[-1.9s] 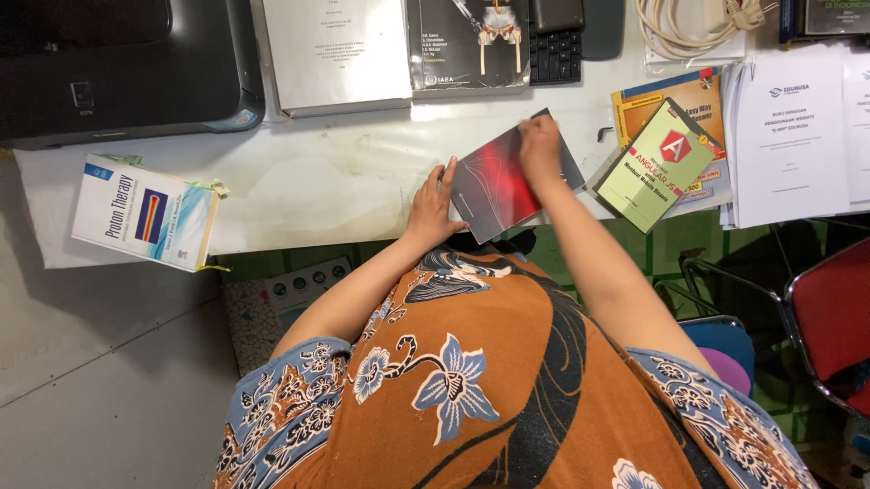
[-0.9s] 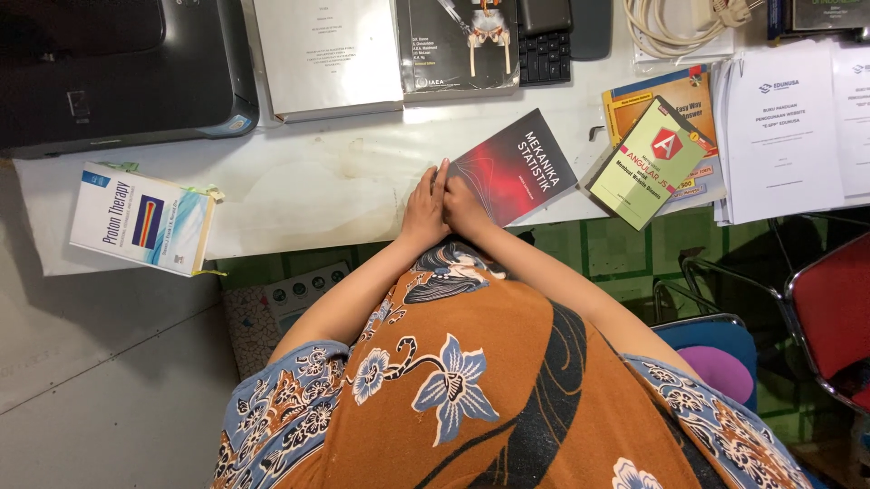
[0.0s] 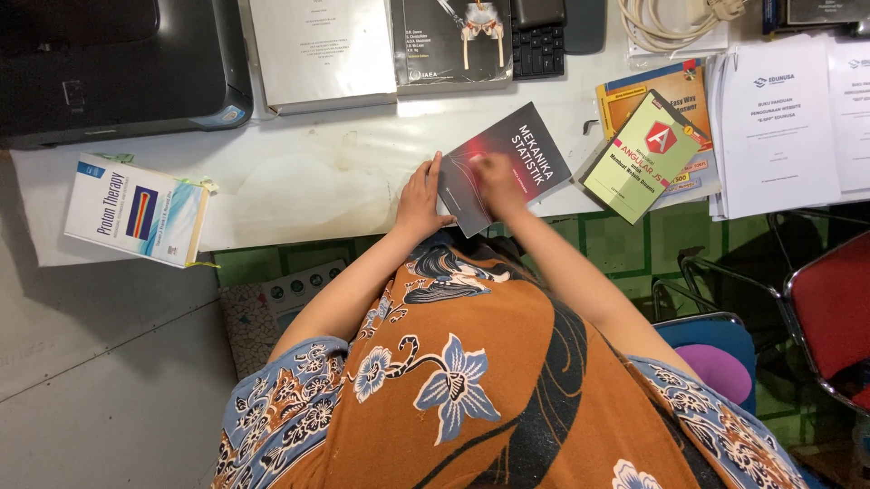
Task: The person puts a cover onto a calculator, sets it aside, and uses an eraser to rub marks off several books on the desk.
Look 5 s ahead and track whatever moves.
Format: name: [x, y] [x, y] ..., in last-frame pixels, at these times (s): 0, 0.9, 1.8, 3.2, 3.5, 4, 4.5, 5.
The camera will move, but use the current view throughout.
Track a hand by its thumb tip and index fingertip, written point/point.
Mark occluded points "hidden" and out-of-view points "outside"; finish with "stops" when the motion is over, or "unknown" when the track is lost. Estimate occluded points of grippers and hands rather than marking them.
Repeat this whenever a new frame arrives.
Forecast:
small worn white eraser: [531, 127] [542, 153] hidden [490, 179] [478, 191] [467, 190] [548, 138] hidden
left hand: [454, 223]/[436, 153] [452, 225]/[440, 157] [446, 190]/[437, 162] [448, 231]/[462, 222] [453, 240]/[459, 229] [457, 238]/[430, 165] stops
right hand: [478, 173]/[473, 162] [544, 164]/[539, 153] [562, 165]/[559, 159] [493, 188]/[488, 183] [486, 205]/[476, 193] [474, 203]/[465, 194] [549, 147]/[544, 139] [456, 216]/[446, 204]

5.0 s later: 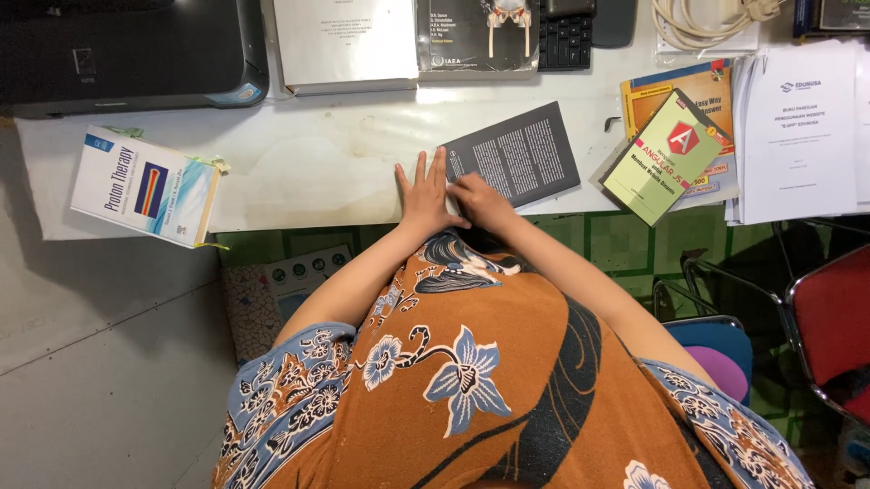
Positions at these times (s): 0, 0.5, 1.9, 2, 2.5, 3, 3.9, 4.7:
small worn white eraser: hidden hidden hidden [555, 113] [455, 155] [548, 122] [559, 139] [530, 173]
left hand: [462, 225]/[439, 152] [469, 232]/[441, 154] [470, 233]/[444, 154] [470, 233]/[445, 154] [470, 231]/[447, 153] [472, 233]/[449, 153] [471, 232]/[449, 154] [469, 232]/[465, 156]
right hand: [462, 205]/[452, 192] [538, 125]/[536, 125] [532, 128]/[528, 123] [556, 123]/[554, 118] [456, 176]/[452, 169] [549, 131]/[547, 124] [561, 152]/[555, 142] [539, 187]/[529, 175]

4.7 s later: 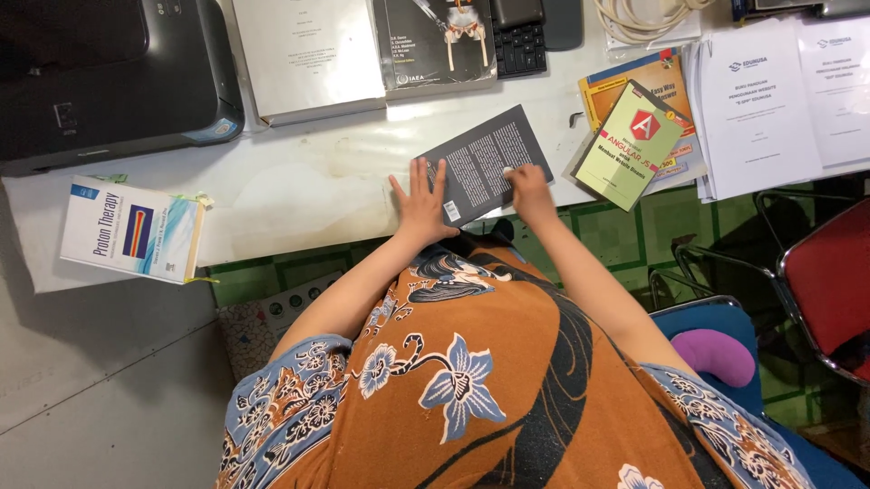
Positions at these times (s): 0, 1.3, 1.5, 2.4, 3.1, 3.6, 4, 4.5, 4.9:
dark red and black Mekanika Statistik book: [484, 166] [494, 128] [494, 131] [467, 158] [452, 152] [463, 109] [466, 107] [465, 103] [475, 93]
light green AngularJS book: [628, 145] [623, 142] [624, 143] [571, 167] [501, 155] [477, 164] stops
left hand: [455, 236]/[442, 162] [456, 176]/[471, 142] [448, 174]/[460, 130] [445, 190]/[441, 171] [444, 169]/[449, 169] [453, 178]/[443, 173] [453, 184]/[431, 159] [454, 184]/[429, 156] [455, 184]/[433, 152]
right hand: [518, 184]/[506, 174] [570, 150]/[599, 160] [568, 152]/[597, 160] [525, 178]/[542, 186] [464, 182]/[481, 183] [466, 179]/[469, 168] [512, 166]/[524, 162] [504, 168]/[515, 180] [506, 189]/[506, 192]

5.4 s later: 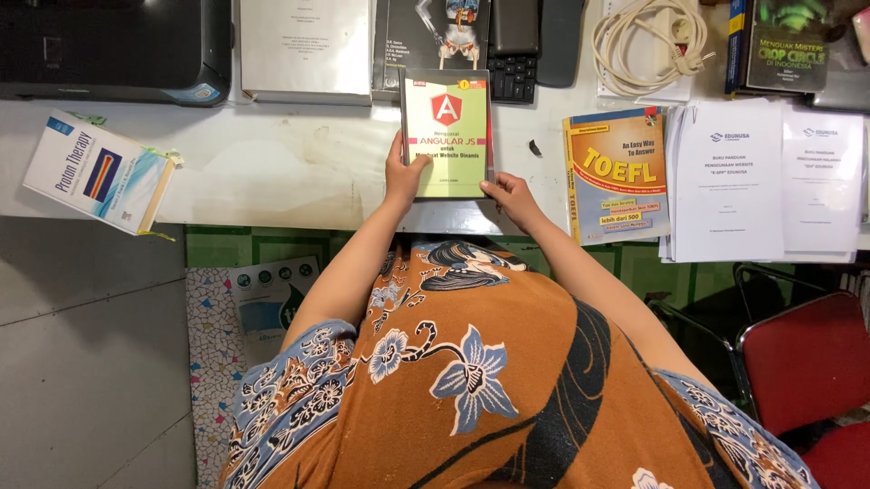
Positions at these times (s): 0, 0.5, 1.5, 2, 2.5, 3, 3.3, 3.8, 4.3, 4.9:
dark red and black Mekanika Statistik book: [446, 76] [442, 26] [434, 93] [436, 90] [391, 90] [417, 72] [428, 70] stops
light green AngularJS book: [447, 137] [445, 90] [436, 30] [431, 24] [422, 29] [414, 15] [425, 31] stops
small worn white eraser: hidden [485, 162] [477, 151] [480, 156] [486, 172] [489, 188] [495, 192] hidden hidden hidden
small curved black plastic piece: [534, 148] [534, 148] [534, 148] [534, 148] [534, 148] [534, 148] [534, 148] [534, 148] [515, 157] [511, 128]
left hand: [427, 157]/[407, 127] [402, 122]/[407, 123] [404, 68]/[424, 75] [399, 63]/[412, 57] [420, 41]/[440, 35] [403, 42]/[411, 53] [400, 44]/[403, 56] [426, 101]/[431, 101] [448, 146]/[453, 141] [449, 166]/[449, 159]
right hand: [484, 184]/[483, 190] [490, 131]/[484, 142] [478, 138]/[482, 124] [480, 144]/[482, 128] [486, 159]/[485, 146] [490, 175]/[488, 163] [497, 173]/[493, 170] [503, 188]/[503, 182] [517, 188]/[511, 178] [525, 185]/[509, 151]

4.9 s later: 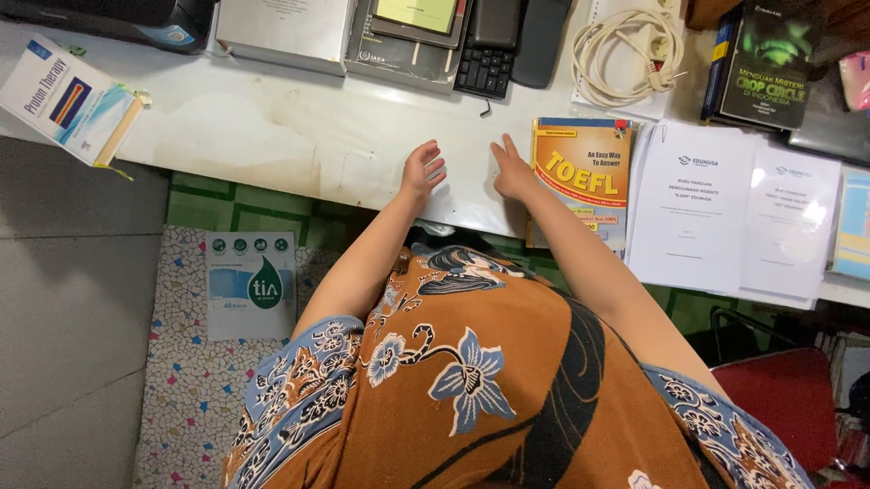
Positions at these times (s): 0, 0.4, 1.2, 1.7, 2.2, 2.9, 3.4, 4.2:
white and blue Proton Therapy book: [67, 99] [67, 99] [67, 99] [67, 99] [67, 99] [79, 134] [132, 134] [327, 167]
small worn white eraser: hidden [487, 160] [441, 164] [400, 155] [355, 153] [319, 162] [326, 164] [399, 162]
left hand: [431, 147]/[434, 142] [427, 151]/[428, 146] [382, 140]/[374, 139] [309, 130]/[293, 133] [209, 143]/[174, 149] [144, 153]/[86, 159] [197, 169]/[132, 162] [343, 214]/[307, 164]
right hand: [505, 180]/[494, 143] [492, 163]/[483, 150] [447, 163]/[441, 159] [402, 157]/[394, 152] [351, 158]/[345, 152] [316, 166]/[310, 160] [321, 168]/[316, 162] [404, 170]/[398, 153]

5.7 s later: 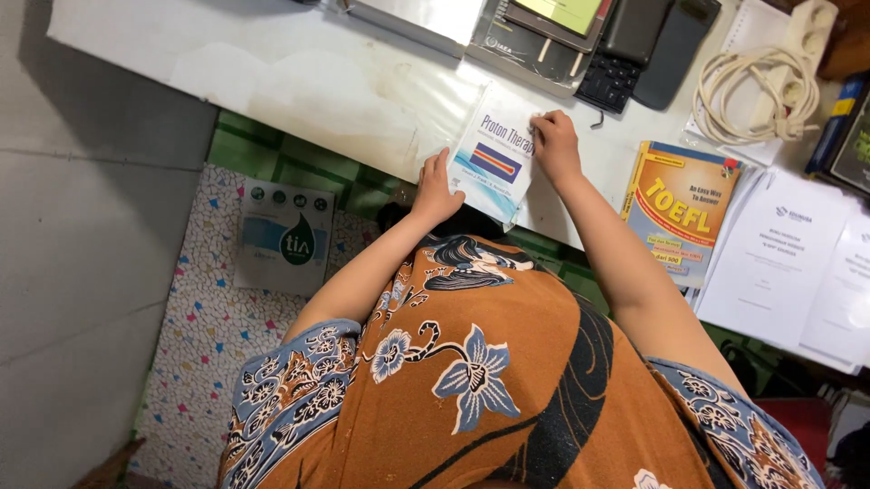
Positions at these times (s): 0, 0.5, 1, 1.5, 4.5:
white and blue Proton Therapy book: [498, 153] [513, 158] [514, 160] [512, 160] [507, 162]
small worn white eraser: [533, 125] [484, 180] hidden hidden [500, 173]
left hand: [460, 193]/[443, 148] [467, 192]/[456, 170] [468, 192]/[458, 171] [469, 193]/[459, 171] [502, 181]/[501, 163]
right hand: [536, 133]/[532, 124] [488, 192]/[480, 181] [505, 131]/[498, 127] [505, 132]/[492, 124] outside

